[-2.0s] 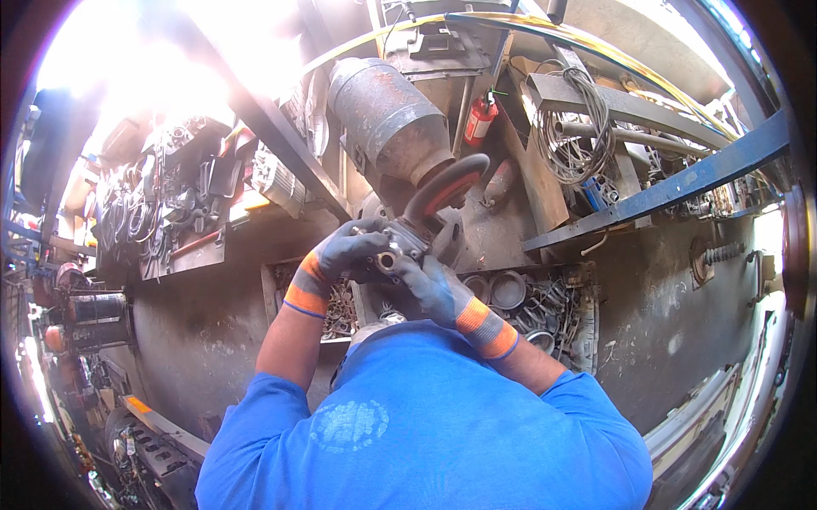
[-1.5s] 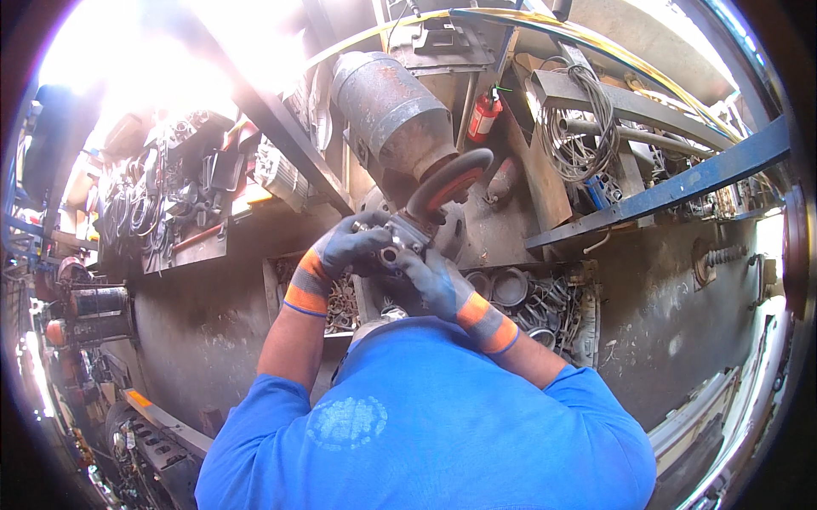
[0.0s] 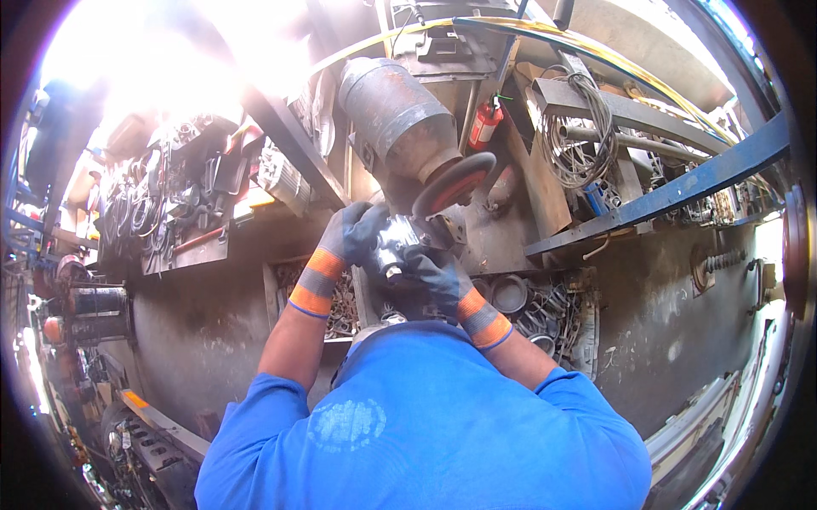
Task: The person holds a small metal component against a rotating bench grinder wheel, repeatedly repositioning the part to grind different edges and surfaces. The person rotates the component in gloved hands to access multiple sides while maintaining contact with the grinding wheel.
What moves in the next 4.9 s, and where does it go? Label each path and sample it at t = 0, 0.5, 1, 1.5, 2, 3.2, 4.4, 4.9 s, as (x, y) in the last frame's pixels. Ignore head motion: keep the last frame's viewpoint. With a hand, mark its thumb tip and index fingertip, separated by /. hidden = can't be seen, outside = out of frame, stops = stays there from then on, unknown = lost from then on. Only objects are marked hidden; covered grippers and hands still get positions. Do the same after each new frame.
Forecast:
left hand: (381, 215)/(382, 212) (383, 216)/(390, 203) (387, 216)/(405, 197) (406, 218)/(412, 197) (405, 197)/(390, 196) (369, 235)/(371, 225) (368, 224)/(361, 214) (402, 252)/(388, 245)
right hand: (403, 263)/(396, 257) (412, 253)/(398, 252) (411, 255)/(399, 253) (420, 255)/(403, 237) (425, 255)/(400, 236) (409, 259)/(396, 262) (416, 256)/(392, 247) (433, 242)/(408, 240)

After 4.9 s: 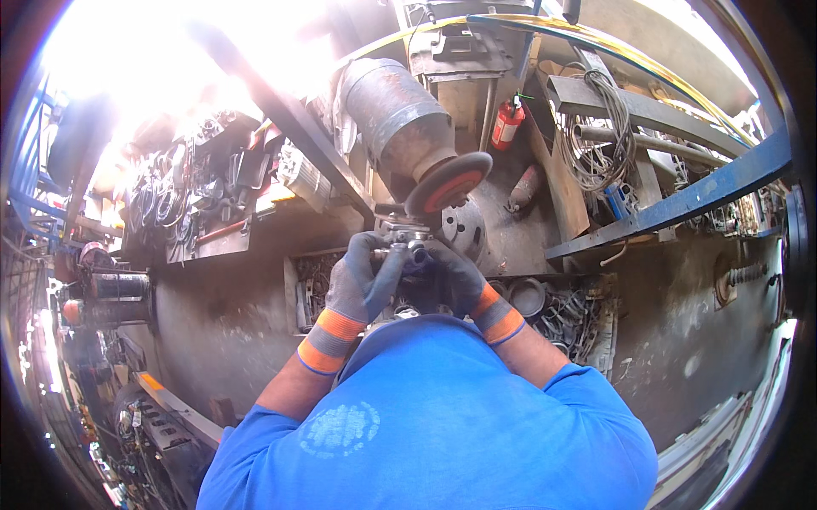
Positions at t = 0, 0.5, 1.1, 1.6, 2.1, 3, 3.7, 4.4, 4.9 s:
metal valve component with bracket: (408, 244) (412, 237) (414, 251) (416, 262) (417, 257) (414, 249) (410, 250) (412, 249) (398, 249)
left hand: (399, 251)/(386, 243) (423, 248)/(404, 233) (388, 246)/(384, 230) (386, 240)/(407, 235) (405, 252)/(406, 238) (406, 215)/(416, 218) (414, 224)/(418, 223) (399, 216)/(407, 213) (391, 251)/(392, 228)
right hand: (431, 242)/(409, 239) (437, 234)/(415, 235) (437, 247)/(414, 240) (437, 249)/(416, 247) (432, 262)/(418, 238) (425, 253)/(423, 237) (424, 245)/(422, 243) (419, 250)/(415, 229) (404, 284)/(411, 239)

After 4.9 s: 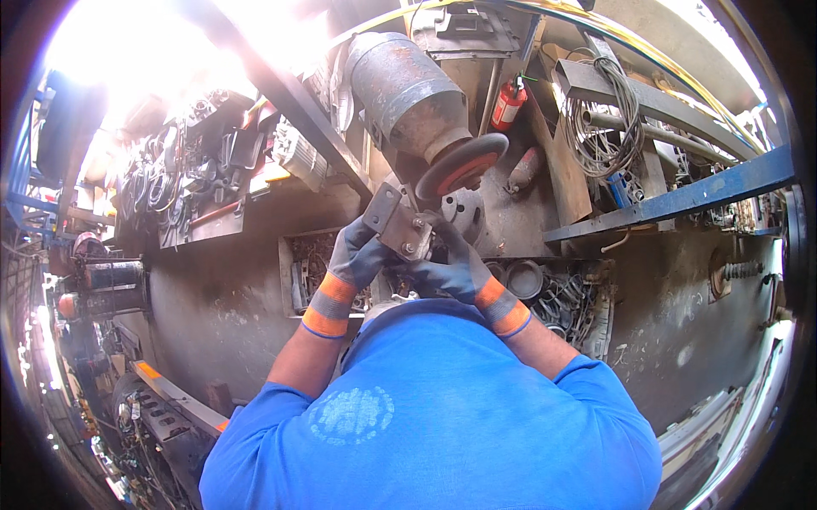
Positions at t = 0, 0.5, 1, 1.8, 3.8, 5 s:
metal valve component with bracket: (403, 232) (402, 230) (410, 225) (427, 233) (416, 230) (428, 235)
left hand: (396, 235)/(397, 210) (394, 230)/(402, 214) (403, 230)/(409, 210) (407, 207)/(423, 208) (421, 221)/(423, 203) (406, 210)/(417, 196)
right hand: (410, 269)/(416, 221) (410, 262)/(427, 215) (422, 251)/(433, 209) (432, 235)/(439, 213) (429, 229)/(428, 223) (444, 224)/(448, 201)

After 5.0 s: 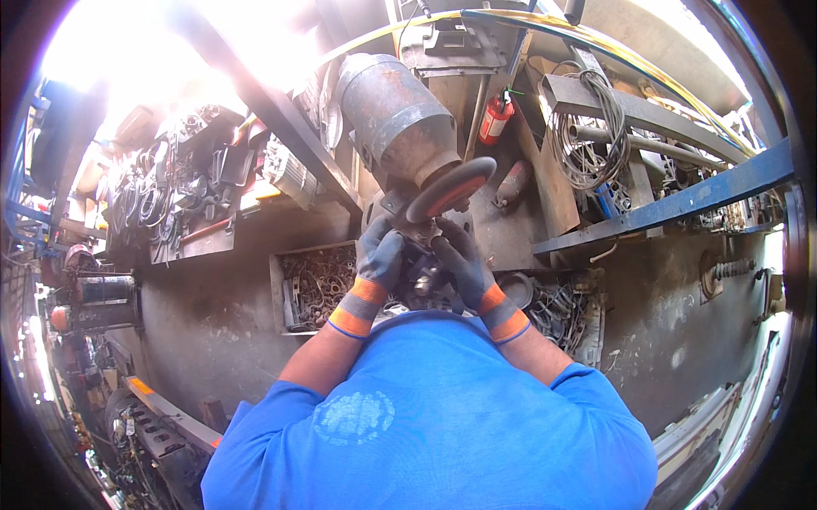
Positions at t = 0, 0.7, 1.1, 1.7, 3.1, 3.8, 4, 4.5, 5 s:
metal valve component with bracket: (419, 255) (414, 246) (412, 242) (409, 244) (411, 242) (405, 239) (397, 240) (403, 241) (399, 261)
left hand: (397, 231)/(408, 217) (390, 214)/(393, 208) (387, 212)/(391, 204) (390, 220)/(393, 215) (412, 254)/(412, 244) (400, 247)/(402, 223) (390, 250)/(401, 232) (390, 249)/(412, 240) (409, 280)/(392, 271)
right hand: (435, 244)/(438, 220) (408, 266)/(404, 230) (408, 255)/(402, 224) (413, 255)/(416, 220) (408, 258)/(429, 210) (413, 254)/(423, 215) (419, 259)/(430, 222) (425, 256)/(420, 229) (408, 268)/(390, 265)

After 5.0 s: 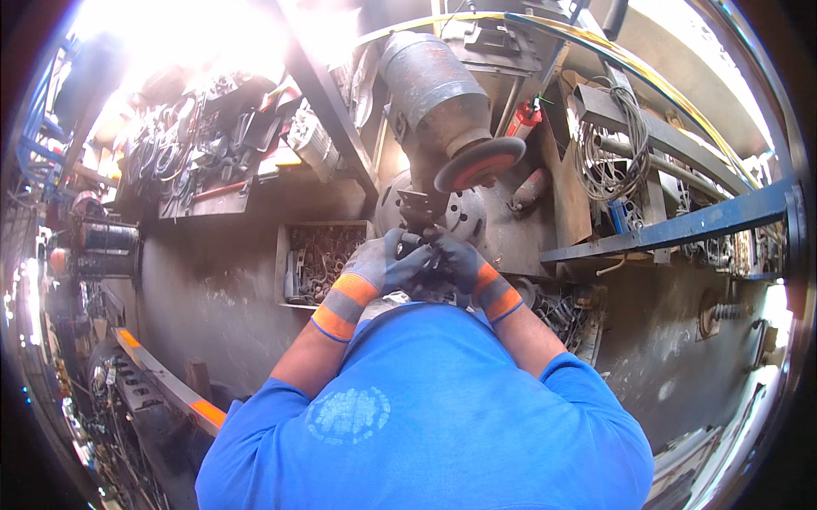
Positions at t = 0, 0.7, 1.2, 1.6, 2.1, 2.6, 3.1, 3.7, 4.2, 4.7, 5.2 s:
metal valve component with bracket: (416, 235) (410, 239) (419, 244) (423, 250) (436, 249) (435, 252) (429, 249) (430, 250) (438, 247) (436, 259) (439, 254)
left hand: (424, 253)/(406, 245) (393, 215)/(414, 215) (406, 229)/(419, 232) (416, 210)/(440, 220) (424, 215)/(444, 208) (424, 209)/(442, 203) (411, 206)/(431, 204) (413, 214)/(434, 209) (421, 202)/(440, 207) (420, 213)/(437, 220) (424, 204)/(439, 212)
right hand: (424, 241)/(407, 237) (436, 213)/(406, 232) (414, 272)/(428, 262) (436, 267)/(429, 269) (450, 252)/(436, 254) (455, 254)/(442, 259) (447, 251)/(441, 253) (444, 256)/(445, 256) (455, 251)/(445, 259) (456, 261)/(444, 268) (462, 253)/(449, 258)

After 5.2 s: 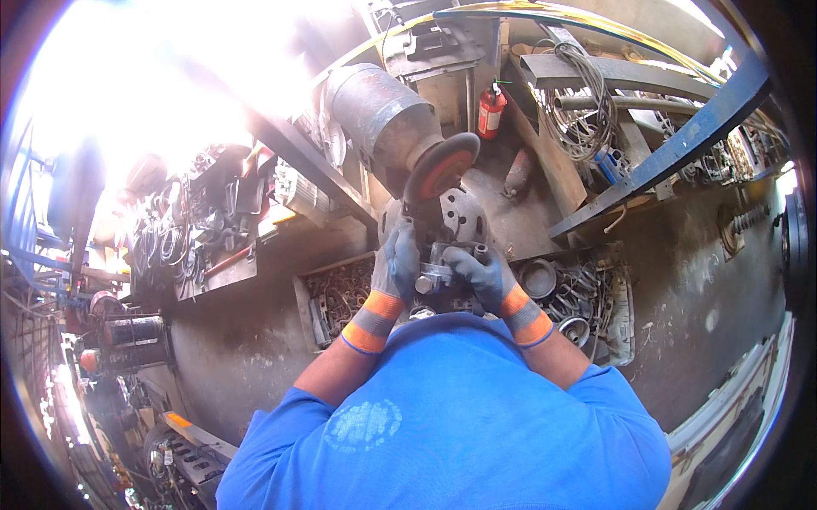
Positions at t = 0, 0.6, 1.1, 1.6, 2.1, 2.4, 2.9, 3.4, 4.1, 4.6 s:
metal valve component with bracket: (433, 263) (438, 262) (438, 254) (436, 264) (429, 263) (424, 268) (429, 254) (421, 245) (419, 244) (411, 242)
left hand: (405, 221)/(423, 223) (412, 231)/(420, 222) (413, 216)/(417, 204) (412, 234)/(420, 230) (406, 227)/(418, 221) (394, 245)/(409, 233) (399, 216)/(416, 203) (400, 213)/(414, 198) (401, 213)/(412, 199) (381, 211)/(405, 198)
right hand: (452, 256)/(442, 264) (458, 257)/(448, 264) (458, 242)/(446, 245) (455, 258)/(446, 266) (447, 256)/(441, 260) (447, 281)/(442, 271) (445, 247)/(437, 247) (436, 239)/(428, 248) (436, 238)/(428, 249) (430, 240)/(422, 243)

